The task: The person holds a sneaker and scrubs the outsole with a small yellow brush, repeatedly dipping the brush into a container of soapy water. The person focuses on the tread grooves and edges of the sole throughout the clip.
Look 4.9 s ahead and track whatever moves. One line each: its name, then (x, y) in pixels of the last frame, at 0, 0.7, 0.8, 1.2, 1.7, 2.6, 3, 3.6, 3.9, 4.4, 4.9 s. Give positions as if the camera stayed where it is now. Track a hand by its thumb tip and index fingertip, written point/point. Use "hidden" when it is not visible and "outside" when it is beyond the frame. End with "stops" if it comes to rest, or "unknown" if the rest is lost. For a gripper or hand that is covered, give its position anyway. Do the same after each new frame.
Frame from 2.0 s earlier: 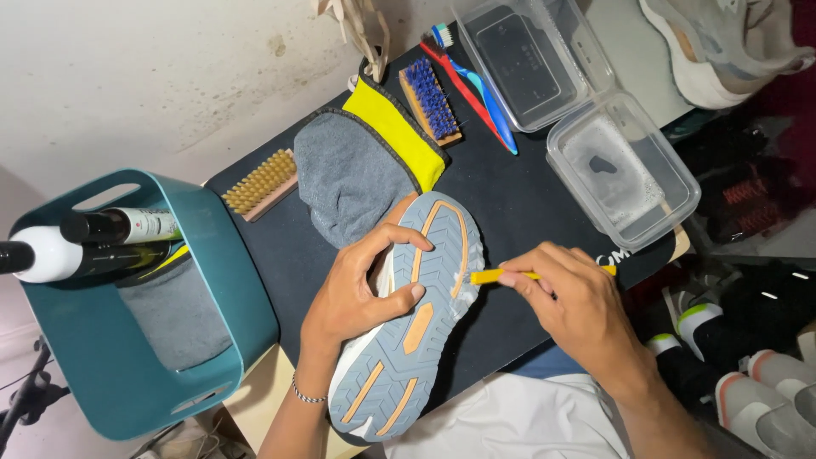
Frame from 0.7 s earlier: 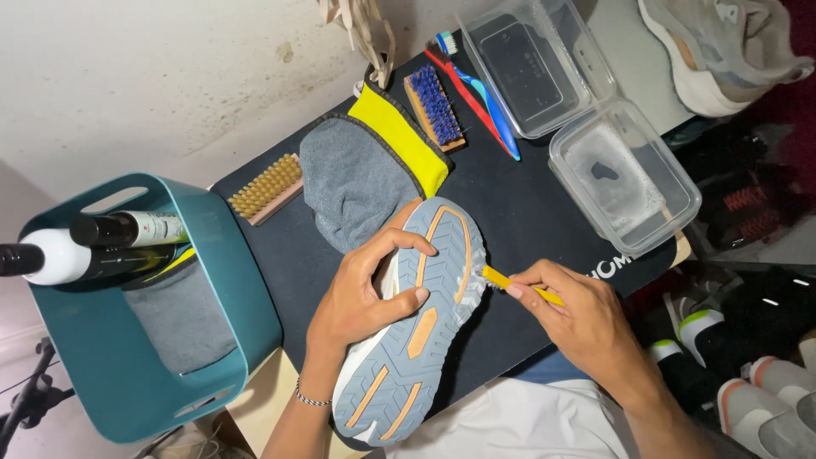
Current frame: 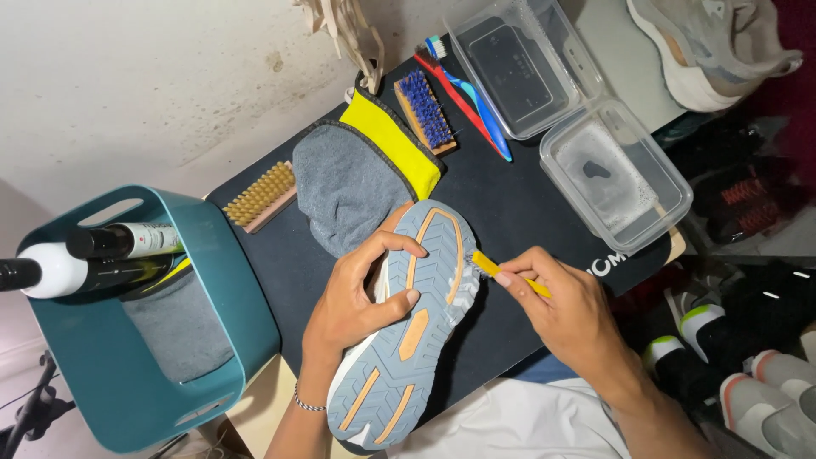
small yellow brush: (530, 286) (549, 276) (543, 276) (543, 280) (545, 284) (536, 284) (535, 285) (549, 280) (548, 282) (537, 288) (549, 284)
left hand: (411, 297)/(417, 259) (416, 296)/(419, 261) (415, 296)/(418, 260) (416, 301)/(421, 262) (421, 305)/(426, 266) (418, 306)/(425, 263) (418, 307)/(424, 262) (419, 309)/(426, 266) (429, 309)/(434, 258) (416, 306)/(423, 263) (423, 308)/(431, 257)
right hand: (505, 276)/(504, 274) (517, 273)/(521, 276) (510, 275)/(515, 274) (510, 282)/(516, 279) (512, 279)/(514, 283) (502, 284)/(511, 285) (500, 281)/(500, 284) (516, 274)/(514, 276) (513, 277)/(515, 280) (502, 285)/(501, 286) (517, 279)/(517, 281)

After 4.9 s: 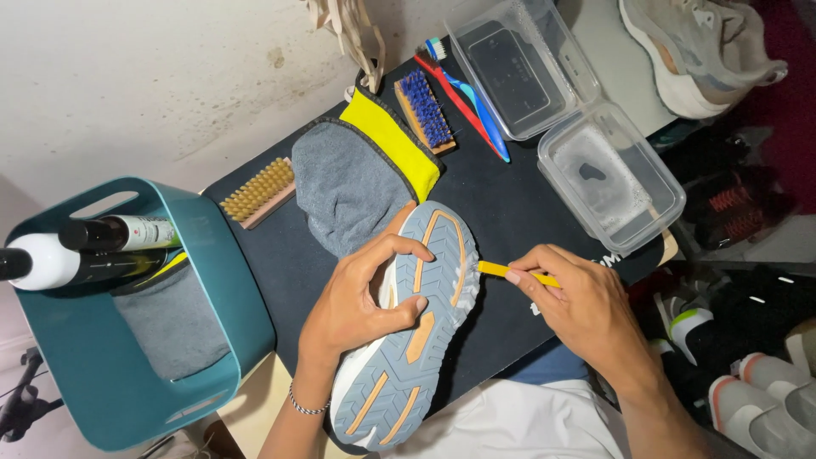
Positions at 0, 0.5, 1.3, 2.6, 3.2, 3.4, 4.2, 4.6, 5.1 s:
small yellow brush: (547, 280) (539, 286) (538, 290) (542, 286) (529, 295) (541, 290) (546, 289) (554, 287) (537, 309)
left hand: (422, 302)/(431, 251) (409, 290)/(412, 255) (409, 296)/(419, 257) stops
right hand: (515, 275)/(515, 277) (510, 279)/(515, 286) (509, 282)/(515, 292) (513, 288)/(517, 284) (498, 298)/(503, 293) (513, 292)/(515, 288) (517, 289)/(518, 285) (523, 286)/(525, 281) (508, 304)/(519, 312)

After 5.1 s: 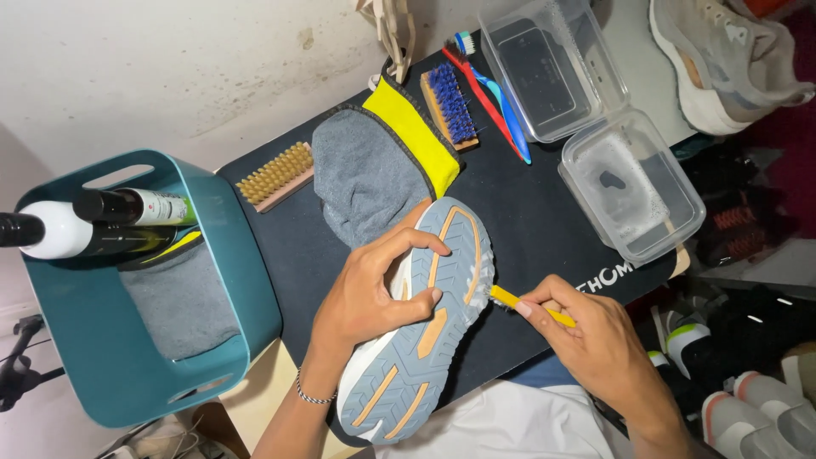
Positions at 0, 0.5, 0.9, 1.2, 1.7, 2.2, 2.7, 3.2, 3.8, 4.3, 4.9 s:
small yellow brush: (552, 315) (548, 318) (544, 318) (533, 328) (555, 320) (562, 315) (567, 314) (565, 316) (545, 309) (530, 317) (544, 322)
right hand: (524, 308)/(532, 317) (521, 307)/(527, 322) (517, 306)/(525, 323) (508, 321)/(513, 325) (520, 316)/(526, 315) (527, 310)/(534, 311) (533, 308)/(539, 307) (531, 308)/(533, 304) (516, 299)/(520, 308) (501, 312)/(507, 318) (514, 316)/(525, 324)

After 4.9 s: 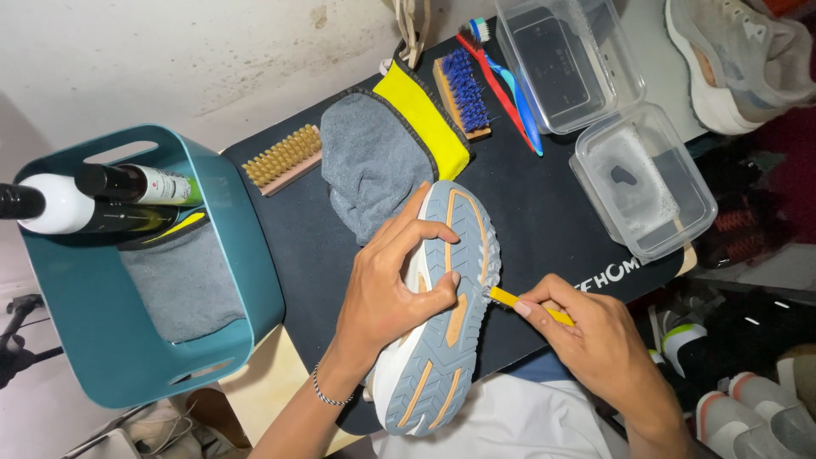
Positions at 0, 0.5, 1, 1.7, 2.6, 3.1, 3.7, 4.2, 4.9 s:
sneaker with gray and orange sole: (440, 314) (437, 314) (435, 313) (438, 313) (429, 309) (422, 308) (422, 331) stops
small yellow brush: (553, 315) (562, 309) (544, 292) (537, 334) (533, 315) (530, 296) (556, 291) (554, 295) (559, 314)
left hand: (451, 281)/(453, 244) (449, 279)/(448, 244) (446, 278)/(447, 242) (452, 279)/(452, 244) (434, 267)/(434, 240) (424, 260)/(427, 236) (430, 294)/(445, 258) stops
right hand: (523, 308)/(534, 317) (530, 305)/(537, 312) (517, 287)/(521, 288) (515, 324)/(523, 326) (506, 319)/(514, 307) (496, 305)/(507, 298) (526, 284)/(528, 290) (522, 291)/(527, 294) (529, 305)/(540, 319)

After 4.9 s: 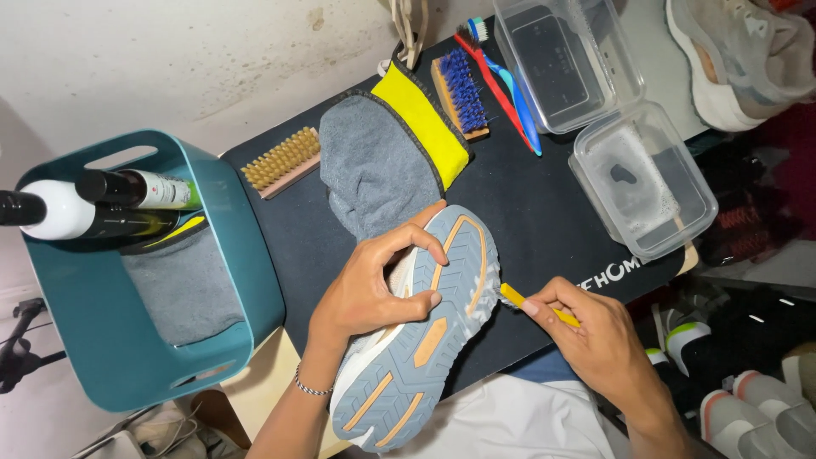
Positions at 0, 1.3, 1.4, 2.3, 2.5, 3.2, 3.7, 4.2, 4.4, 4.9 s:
small yellow brush: (558, 315) (566, 292) (570, 289) (559, 312) (544, 298) (563, 290) (575, 288) (565, 296) (551, 291) (554, 279)
left hand: (433, 298)/(441, 266) (426, 306)/(438, 273) (423, 308)/(435, 278) (427, 311)/(436, 283) (425, 316)/(438, 285) (427, 318)/(441, 285) (433, 324)/(445, 281) stops
right hand: (529, 306)/(539, 320) (534, 286)/(541, 289) (538, 282)/(542, 280) (529, 303)/(537, 315) (512, 291)/(522, 298) (522, 287)/(531, 287) (534, 281)/(539, 283) (526, 287)/(527, 289) (515, 284)/(514, 293) (518, 280)/(518, 294)

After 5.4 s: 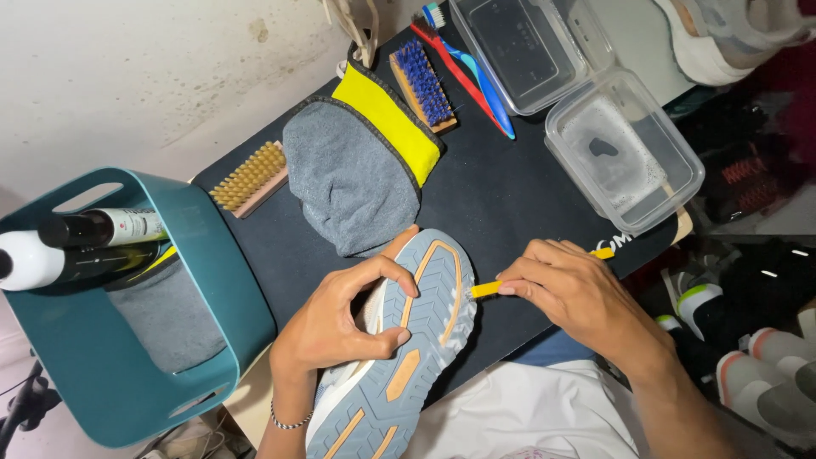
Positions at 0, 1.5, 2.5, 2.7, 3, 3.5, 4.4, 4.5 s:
small yellow brush: (539, 273) (517, 300) (525, 309) (507, 291) (519, 298) (518, 300) (534, 293) (550, 288)
left hand: (403, 342)/(414, 293) (400, 335)/(409, 301) (395, 326)/(400, 295) (398, 332)/(403, 297) stops
right hand: (503, 282)/(508, 294) (489, 295)/(498, 303) (495, 303)/(505, 313) (473, 287)/(484, 294) (483, 298)/(498, 295) (487, 297)/(499, 300) (498, 293)/(508, 292) (510, 282)/(522, 284)

